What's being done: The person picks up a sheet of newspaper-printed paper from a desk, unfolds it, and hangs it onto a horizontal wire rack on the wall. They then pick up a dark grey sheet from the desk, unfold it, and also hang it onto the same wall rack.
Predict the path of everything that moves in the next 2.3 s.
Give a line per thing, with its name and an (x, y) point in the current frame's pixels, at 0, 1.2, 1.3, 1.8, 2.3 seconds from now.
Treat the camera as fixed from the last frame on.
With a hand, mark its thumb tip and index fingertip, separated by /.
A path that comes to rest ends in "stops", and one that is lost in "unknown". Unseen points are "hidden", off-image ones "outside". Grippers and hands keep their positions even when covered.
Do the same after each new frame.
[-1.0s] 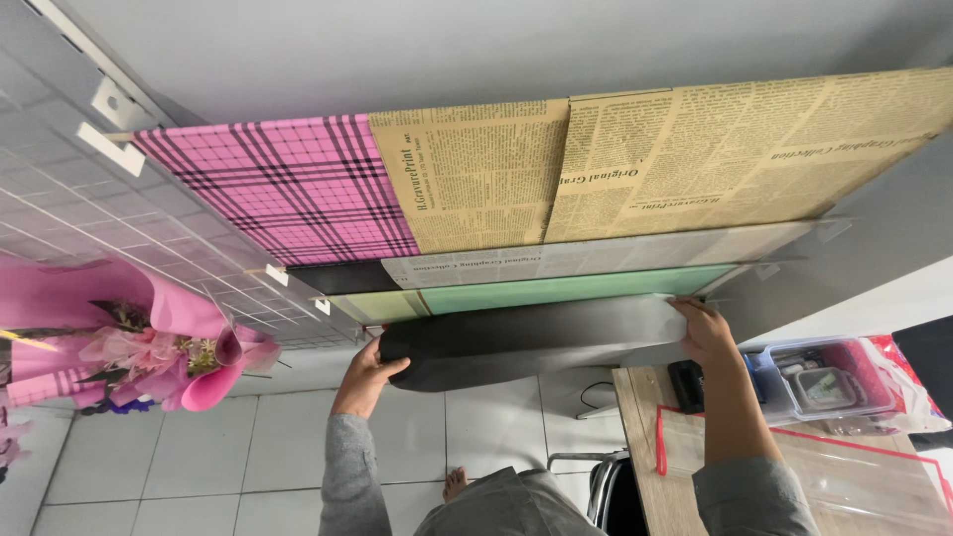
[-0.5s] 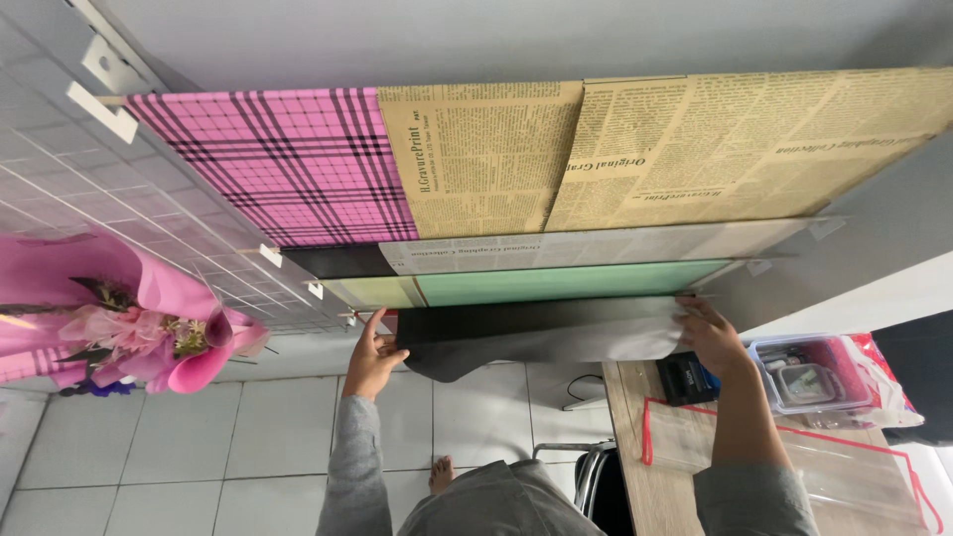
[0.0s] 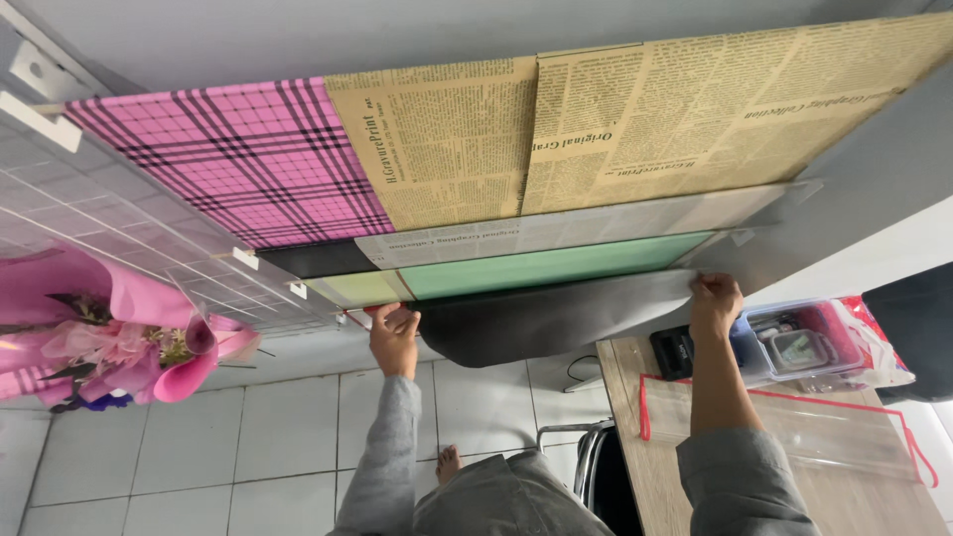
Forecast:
dark grey paper sheet: (554, 319) (518, 307) (520, 309) (521, 312) (516, 305)
left hand: (425, 311)/(398, 299) (427, 301)/(408, 300) (430, 300)/(416, 303) (414, 300)/(409, 302) (396, 316)/(391, 298)
right hand: (693, 275)/(706, 273) (618, 299)/(612, 269) (618, 298)/(611, 268) (622, 295)/(614, 269) (605, 295)/(599, 273)

